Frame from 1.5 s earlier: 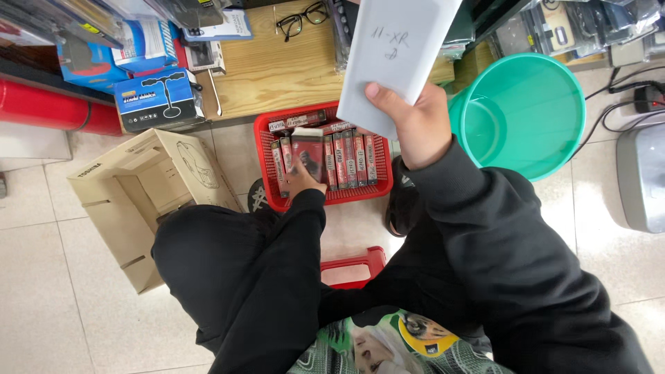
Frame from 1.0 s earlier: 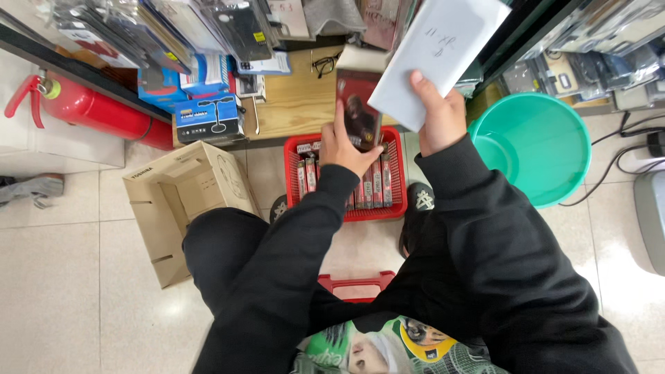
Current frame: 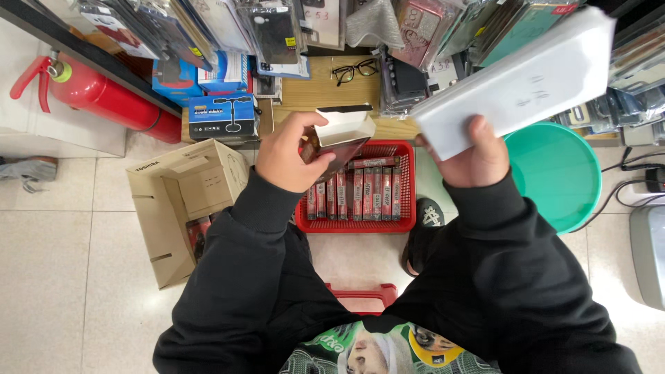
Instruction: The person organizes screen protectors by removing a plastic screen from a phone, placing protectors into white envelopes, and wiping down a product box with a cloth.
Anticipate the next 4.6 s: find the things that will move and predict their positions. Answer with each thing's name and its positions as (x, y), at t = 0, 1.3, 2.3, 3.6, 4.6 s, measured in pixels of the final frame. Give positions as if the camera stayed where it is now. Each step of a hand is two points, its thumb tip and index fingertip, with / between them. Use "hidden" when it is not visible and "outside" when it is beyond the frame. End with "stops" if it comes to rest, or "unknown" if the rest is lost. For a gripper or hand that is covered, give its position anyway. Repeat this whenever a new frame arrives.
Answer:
stack of white envelopes: (516, 83) (467, 118) (435, 154) (379, 168) hidden
red and black screen protector box marked XR-11: (339, 140) (353, 159) (361, 173) (375, 170) (375, 220)
left hand: (333, 156)/(325, 121) (351, 164)/(345, 128) (369, 184)/(368, 151) (364, 177)/(356, 149) (365, 174)/(374, 162)
right hand: (483, 115)/(452, 99) (414, 148)/(432, 117) (383, 187)/(396, 158) (390, 179)/(389, 177) (399, 174)/(395, 160)

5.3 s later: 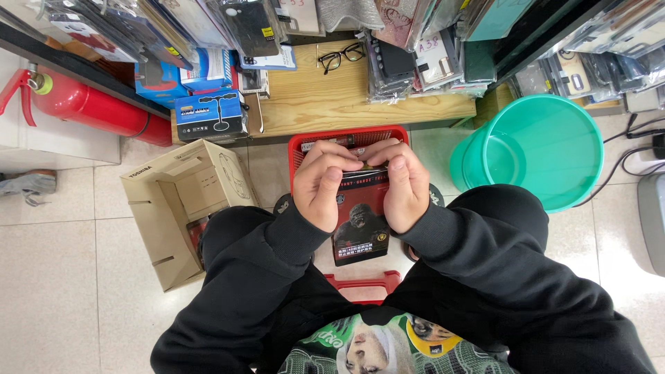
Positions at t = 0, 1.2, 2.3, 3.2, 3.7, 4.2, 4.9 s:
red and black screen protector box marked XR-11: (359, 213) (358, 170) (302, 147) (295, 150) (298, 142) (334, 152) (363, 227)
grey cleaning cloth: (349, 12) (349, 12) (349, 12) (349, 12) outside (423, 58) (369, 130)
left hand: (336, 165)/(361, 166) (385, 192)/(340, 116) (277, 126)/(288, 106) (265, 123)/(275, 106) (272, 115)/(297, 100) (307, 110)/(333, 107) (324, 135)/(348, 105)
right hand: (400, 154)/(370, 164) (370, 150)/(380, 124) (335, 212)/(328, 165) (367, 46)/(356, 58) outside/(380, 4) (415, 74)/(416, 69) (357, 213)/(344, 135)

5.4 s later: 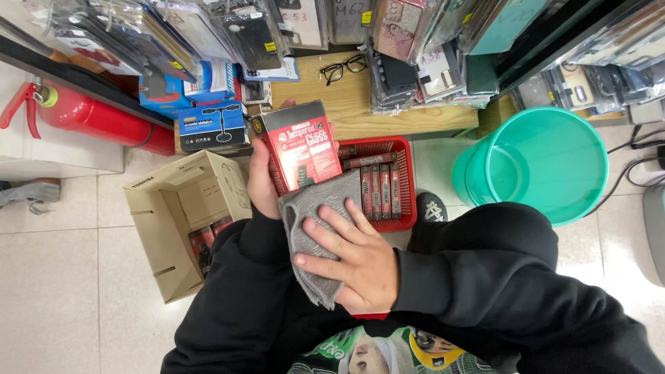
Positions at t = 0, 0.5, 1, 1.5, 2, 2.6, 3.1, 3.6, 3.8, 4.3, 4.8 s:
red and black screen protector box marked XR-11: (306, 166) (357, 213) (360, 217) (360, 219) (346, 189) (324, 157) (351, 238) (340, 188) (322, 180) (322, 148) (259, 144)
grey cleaning cloth: (322, 234) (364, 139) (396, 151) (396, 167) (417, 136) (330, 201) (369, 182) (394, 151) (397, 131) (334, 185) (364, 175)
left hand: (256, 141)/(294, 104) (335, 170)/(351, 131) (364, 237)/(365, 175) (369, 231)/(365, 175) (325, 176)/(331, 130) (284, 155)/(310, 116) (363, 191)/(371, 155) (293, 150)/(318, 112) (278, 144)/(306, 110) (289, 119)/(330, 122) (201, 127)/(226, 118)
right hand: (338, 297)/(298, 259) (380, 184)/(366, 128) (423, 187)/(378, 154) (417, 200)/(368, 171) (417, 143)/(393, 139) (328, 266)/(311, 202) (389, 215)/(351, 171) (397, 112)/(385, 122) (446, 95)/(402, 80) (325, 246)/(306, 193) (383, 146)/(368, 154)

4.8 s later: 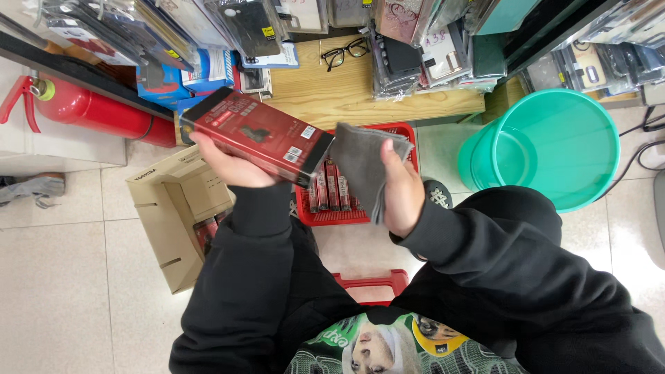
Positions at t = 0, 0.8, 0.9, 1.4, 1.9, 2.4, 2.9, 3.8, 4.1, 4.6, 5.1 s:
red and black screen protector box marked XR-11: (258, 136) (318, 175) (304, 172) (287, 141) (289, 129) (363, 211) (345, 206) (352, 205) (243, 163) (241, 155) (306, 154)
grey cleaning cloth: (366, 166) (376, 175) (370, 192) (369, 192) (322, 196) (364, 136) (376, 131) (380, 108) (398, 91) outside outside
left hand: (198, 119)/(223, 109) (321, 238)/(261, 169) (259, 172)/(270, 119) (232, 175)/(220, 108) (248, 122)/(274, 95) (338, 156)/(352, 124) (322, 147)/(348, 131) (330, 153)/(353, 127) (178, 119)/(210, 111) (178, 130)/(211, 108) (247, 116)/(278, 83)
right hand: (386, 136)/(370, 143) (378, 128)/(347, 128) (365, 151)/(340, 149) (364, 151)/(333, 143) (311, 231)/(294, 198) (357, 189)/(351, 119) (375, 203)/(355, 125) (403, 84)/(397, 93) (392, 54)/(410, 75) outside (338, 152)/(332, 134)

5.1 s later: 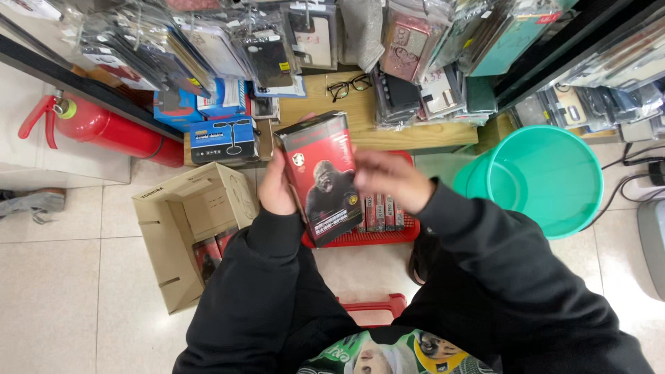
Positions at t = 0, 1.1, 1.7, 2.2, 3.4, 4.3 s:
red and black screen protector box marked XR-11: (323, 179) (350, 151) (169, 223) (230, 274) (259, 228) (252, 222)
left hand: (273, 143)/(301, 116) (380, 179)/(322, 128) (183, 229)/(137, 218) (227, 272)/(219, 280) (269, 244)/(246, 229) (258, 224)/(257, 215)
right hand: (350, 178)/(343, 161) (365, 187)/(368, 167) (434, 208)/(423, 190) (423, 213)/(413, 203) (423, 212)/(416, 201) (411, 219)/(407, 203)

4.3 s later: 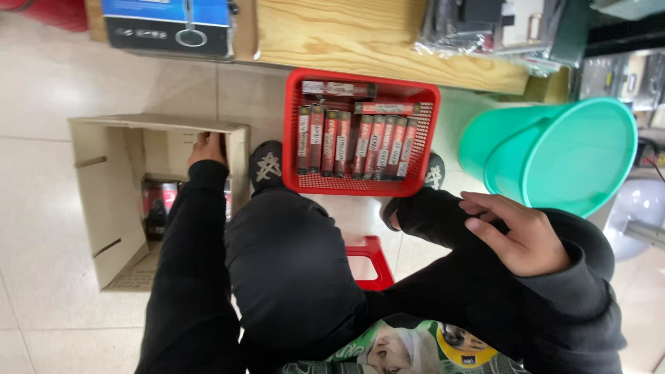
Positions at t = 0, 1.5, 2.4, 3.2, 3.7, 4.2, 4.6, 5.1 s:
open cardboard box: (156, 197) (156, 197) (156, 197) (133, 163) (163, 166) stops
left hand: (222, 148)/(220, 134) (222, 187)/(211, 178) (217, 147)/(203, 148) (200, 148)/(186, 133) (185, 200)/(155, 169) (404, 247)/(397, 221) (410, 250)/(395, 235) (426, 231)/(404, 198)
right hand: (472, 224)/(466, 196) (474, 247)/(468, 217) (478, 236)/(470, 206) (481, 247)/(476, 215) (401, 159)/(409, 142) (354, 118)/(380, 95) (350, 102)/(362, 82) (347, 115)/(347, 97)

